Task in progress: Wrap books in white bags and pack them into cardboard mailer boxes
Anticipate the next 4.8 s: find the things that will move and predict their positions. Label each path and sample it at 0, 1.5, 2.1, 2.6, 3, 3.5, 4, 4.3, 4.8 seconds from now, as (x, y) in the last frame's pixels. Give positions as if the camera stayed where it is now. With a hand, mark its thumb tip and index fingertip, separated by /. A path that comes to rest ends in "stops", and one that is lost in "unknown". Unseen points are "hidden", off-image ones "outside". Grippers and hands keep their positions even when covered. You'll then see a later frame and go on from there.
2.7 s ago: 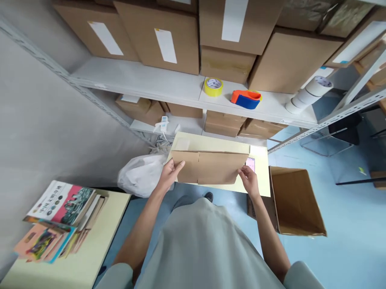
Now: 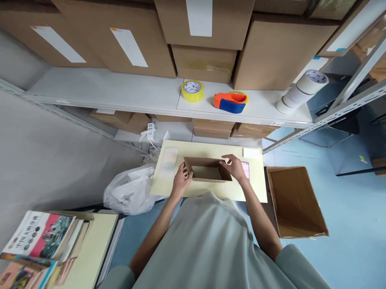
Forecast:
left hand: (193, 171)/(187, 161) (190, 174)/(192, 163) (197, 171)/(190, 165) (199, 172)/(193, 164) (196, 179)/(186, 154) (200, 184)/(200, 172) (199, 180)/(200, 167) (200, 175)/(201, 175) (204, 172)/(202, 169)
right hand: (220, 160)/(221, 159) (223, 161)/(223, 164) (226, 171)/(227, 161) (220, 173)/(220, 164) (228, 182)/(234, 155) (224, 184)/(223, 170) (226, 177)/(227, 167) (226, 177)/(224, 174) (214, 171)/(221, 170)

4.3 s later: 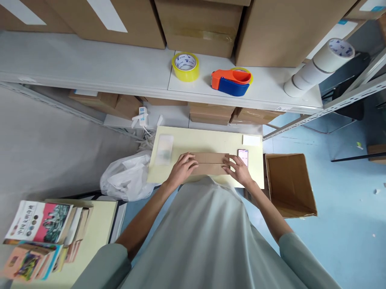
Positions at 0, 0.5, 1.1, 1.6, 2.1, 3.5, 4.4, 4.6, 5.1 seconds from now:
small cardboard mailer box: (209, 164) (207, 164) (208, 164) (213, 156) (213, 156) (215, 153) stops
orange and blue tape dispenser: (232, 82) (232, 82) (232, 82) (232, 82) (232, 82) (222, 121) (210, 146) (205, 150) (202, 159)
left hand: (197, 165)/(198, 165) (202, 162)/(199, 159) (195, 161)/(190, 154) (199, 151)/(196, 145) (198, 151)/(197, 146) (188, 132)/(190, 122) (184, 146)/(185, 148) (181, 147)/(183, 151) (183, 155)/(187, 162)
right hand: (224, 167)/(222, 163) (212, 161)/(219, 159) (225, 161)/(226, 153) (230, 149)/(230, 144) (231, 149)/(228, 145) (218, 134)/(227, 120) (210, 158)/(212, 141) (204, 160)/(211, 144) (196, 161)/(213, 158)

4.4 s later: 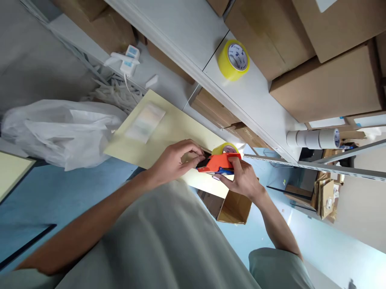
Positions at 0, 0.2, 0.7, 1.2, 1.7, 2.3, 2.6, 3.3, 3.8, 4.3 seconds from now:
small cardboard mailer box: (204, 153) (204, 153) (204, 153) (204, 153) (204, 153) (204, 153) (202, 158) (201, 157) (202, 157) (203, 162)
orange and blue tape dispenser: (220, 162) (212, 163) (206, 170) (214, 168) (225, 171) (213, 163) (211, 163) (206, 166) (205, 166) (224, 172)
left hand: (202, 157)/(201, 158) (195, 153)/(192, 156) (183, 155)/(182, 161) (184, 152)/(182, 158) (176, 150)/(175, 156) (188, 149)/(186, 154) (186, 155)/(184, 152) (193, 163)/(202, 152) (191, 160)/(195, 157) (191, 163)/(196, 154)
right hand: (215, 175)/(223, 157) (208, 174)/(219, 158) (200, 172)/(215, 173) (206, 167)/(223, 171) (218, 172)/(234, 175) (206, 163)/(222, 167) (204, 163)/(222, 168) (199, 165)/(216, 166) (199, 166)/(216, 167) (218, 171)/(230, 174)

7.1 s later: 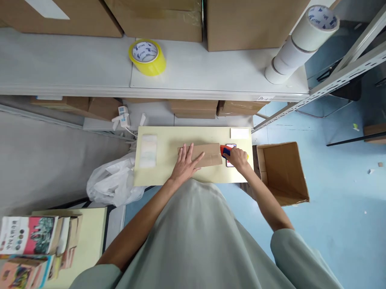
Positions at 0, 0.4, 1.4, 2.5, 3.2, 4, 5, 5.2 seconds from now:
small cardboard mailer box: (201, 155) (196, 157) (141, 174) (174, 159) (183, 145) (181, 145) (189, 152) (189, 152)
orange and blue tape dispenser: (232, 153) (223, 138) (185, 72) (193, 73) stops
left hand: (198, 168)/(204, 152) (188, 158)/(176, 148) (139, 115)/(138, 94) (167, 158)/(158, 156) (162, 165)/(167, 158) (154, 145)/(153, 137) (157, 151)/(161, 157) (158, 151)/(161, 157)

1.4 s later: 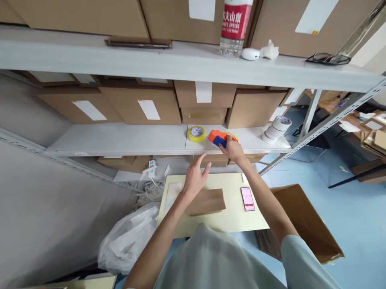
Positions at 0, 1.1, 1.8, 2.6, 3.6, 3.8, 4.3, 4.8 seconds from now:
small cardboard mailer box: (206, 201) (206, 200) (209, 188) (209, 187) (211, 196) (211, 196) (215, 195) (215, 195)
left hand: (209, 163)/(207, 153) (199, 199)/(190, 199) (193, 208)/(195, 201) (191, 187)/(188, 182) (190, 194)/(191, 200) (189, 194)/(190, 200) (177, 192)/(170, 196) (180, 194)/(174, 195)
right hand: (221, 144)/(226, 138) (214, 197)/(222, 193) (227, 202)/(225, 197) (228, 188)/(225, 190) (230, 194)/(229, 200) (230, 193)/(228, 200) (235, 198)/(234, 200) (234, 202)/(235, 204)

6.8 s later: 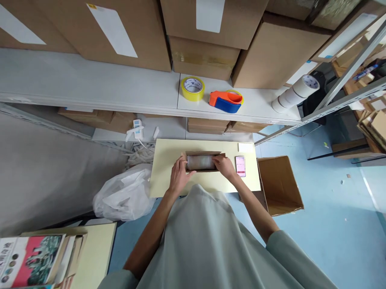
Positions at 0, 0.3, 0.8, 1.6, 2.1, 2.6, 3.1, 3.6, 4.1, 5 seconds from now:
small cardboard mailer box: (203, 162) (204, 161) (203, 160) (203, 165) (201, 169) (201, 168) (200, 168) (202, 168) (200, 168) (181, 165)
orange and blue tape dispenser: (226, 101) (226, 101) (226, 101) (226, 101) (226, 101) (226, 101) (226, 101) (226, 101) (226, 101) (209, 133)
left hand: (194, 170)/(188, 162) (193, 168)/(184, 156) (195, 168)/(190, 155) (194, 167)/(195, 165) (190, 167)/(191, 166) (186, 168)/(188, 167) (193, 166)/(186, 165) (190, 165)/(187, 166) (187, 161)/(187, 159) (171, 147)/(175, 138)
right hand: (214, 160)/(210, 159) (222, 164)/(224, 160) (211, 171)/(212, 165) (219, 166)/(216, 161) (217, 168)/(214, 168) (218, 167)/(215, 167) (206, 166)/(214, 164) (217, 162)/(221, 167) (216, 157)/(219, 158) (207, 143)/(213, 133)

